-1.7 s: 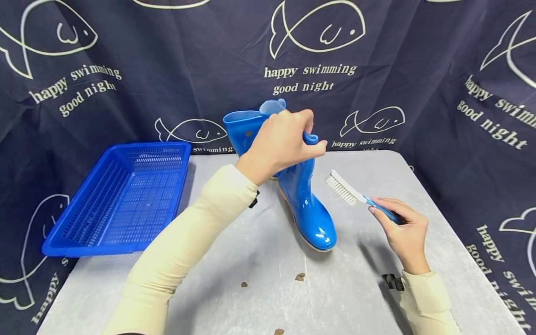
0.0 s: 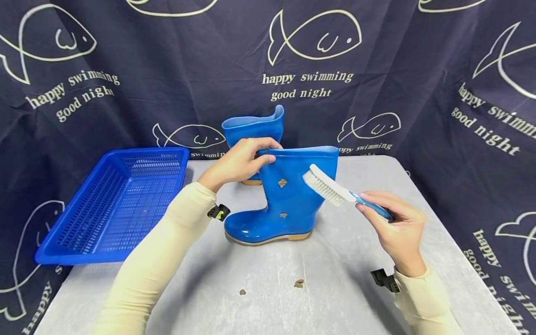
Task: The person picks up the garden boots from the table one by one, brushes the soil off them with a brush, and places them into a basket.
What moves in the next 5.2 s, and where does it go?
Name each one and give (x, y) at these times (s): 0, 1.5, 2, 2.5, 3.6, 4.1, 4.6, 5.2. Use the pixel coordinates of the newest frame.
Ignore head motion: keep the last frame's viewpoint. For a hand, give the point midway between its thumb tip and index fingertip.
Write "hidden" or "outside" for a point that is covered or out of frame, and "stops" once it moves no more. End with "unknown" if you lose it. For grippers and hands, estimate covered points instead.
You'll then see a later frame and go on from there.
white brush with blue handle: (344, 195) (312, 163) (313, 177) (307, 173) (304, 197) (308, 185) (308, 211) (309, 211)
left hand: (283, 154) (279, 143) stops
right hand: (368, 202) (332, 166) (332, 181) (328, 175) (324, 198) (327, 189) (326, 213) (329, 215)

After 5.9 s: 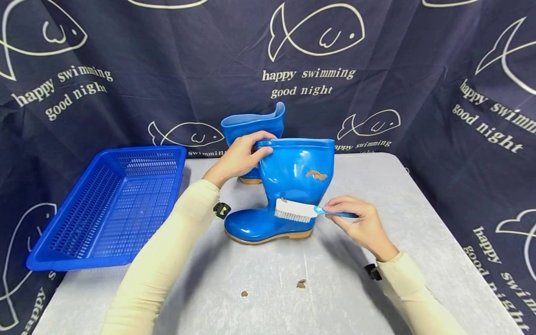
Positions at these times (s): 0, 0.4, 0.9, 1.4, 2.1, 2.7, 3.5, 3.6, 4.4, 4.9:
white brush with blue handle: (314, 211) (312, 223) (313, 220) (319, 219) (315, 238) (326, 214) (350, 182) (351, 184) (349, 182) (344, 206)
right hand: (333, 216) (329, 224) (331, 223) (336, 224) (331, 237) (346, 219) (371, 188) (372, 192) (370, 188) (365, 208)

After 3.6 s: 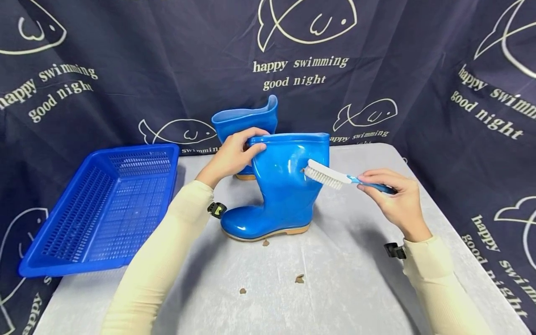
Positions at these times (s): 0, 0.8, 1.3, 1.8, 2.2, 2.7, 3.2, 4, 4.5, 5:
blue rubber boot: (284, 189) (284, 189) (283, 189) (282, 190) (283, 191) (284, 190) (285, 188) (288, 178) (252, 137) hidden
white brush with blue handle: (346, 179) (344, 177) (338, 201) (338, 195) (343, 199) (352, 191) (367, 182) (372, 181) (363, 183) (351, 179)
left hand: (272, 141) (271, 141) (270, 141) (271, 142) (272, 143) (274, 141) (291, 135) (290, 137) (237, 69) unknown
right hand: (367, 186) (365, 182) (360, 203) (360, 200) (365, 205) (375, 196) (389, 191) (392, 191) (382, 190) (371, 187)

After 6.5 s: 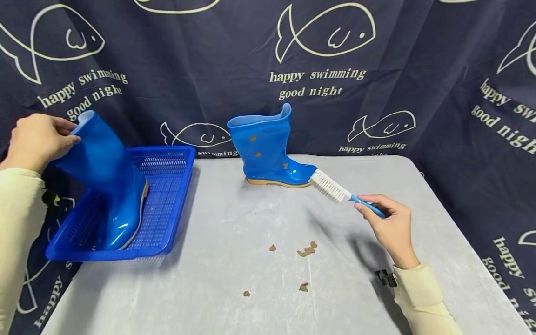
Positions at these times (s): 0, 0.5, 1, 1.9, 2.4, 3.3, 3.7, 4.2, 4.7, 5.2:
blue rubber boot: (266, 154) (266, 154) (266, 154) (266, 154) (266, 154) (268, 153) (269, 155) (275, 173) (277, 190) (273, 189)
white brush with blue handle: (346, 194) (342, 194) (345, 195) (345, 194) (346, 195) (345, 195) (343, 197) (357, 190) (360, 188) (322, 180)
left hand: (75, 132) (81, 133) (100, 120) (191, 105) (230, 108) (255, 122) (260, 119) (262, 128) (266, 146) (259, 147)
right hand: (364, 202) (360, 203) (363, 205) (363, 204) (362, 205) (362, 205) (358, 206) (373, 200) (377, 197) (343, 187)

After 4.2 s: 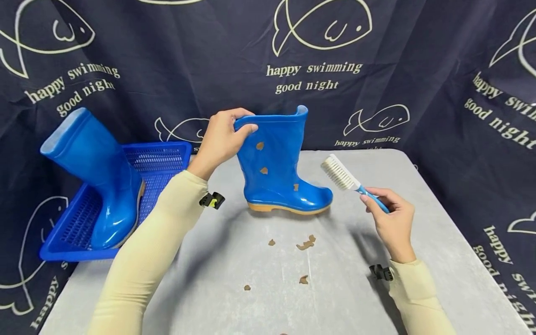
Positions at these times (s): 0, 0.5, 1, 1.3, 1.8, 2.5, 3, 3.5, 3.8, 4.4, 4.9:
blue rubber boot: (274, 168) (276, 185) (271, 184) stops
white brush with blue handle: (355, 184) (358, 181) (321, 174) (302, 162) (291, 168) (288, 164) (295, 183) (293, 189) (297, 197) (293, 194) (296, 190)
left hand: (261, 123) (265, 141) (257, 143) stops
right hand: (370, 193) (374, 190) (342, 180) (322, 166) (310, 174) (308, 168) (313, 186) (311, 191) (315, 200) (309, 196) (312, 194)

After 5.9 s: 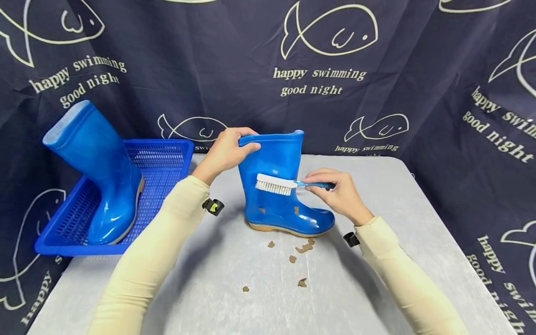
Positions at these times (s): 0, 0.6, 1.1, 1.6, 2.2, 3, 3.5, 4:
white brush with blue handle: (294, 184) (298, 201) (314, 198) (327, 201) (332, 215) (328, 217) (330, 208) (336, 219)
right hand: (310, 187) (316, 200) (331, 200) (343, 204) (350, 217) (343, 220) (346, 213) (351, 221)

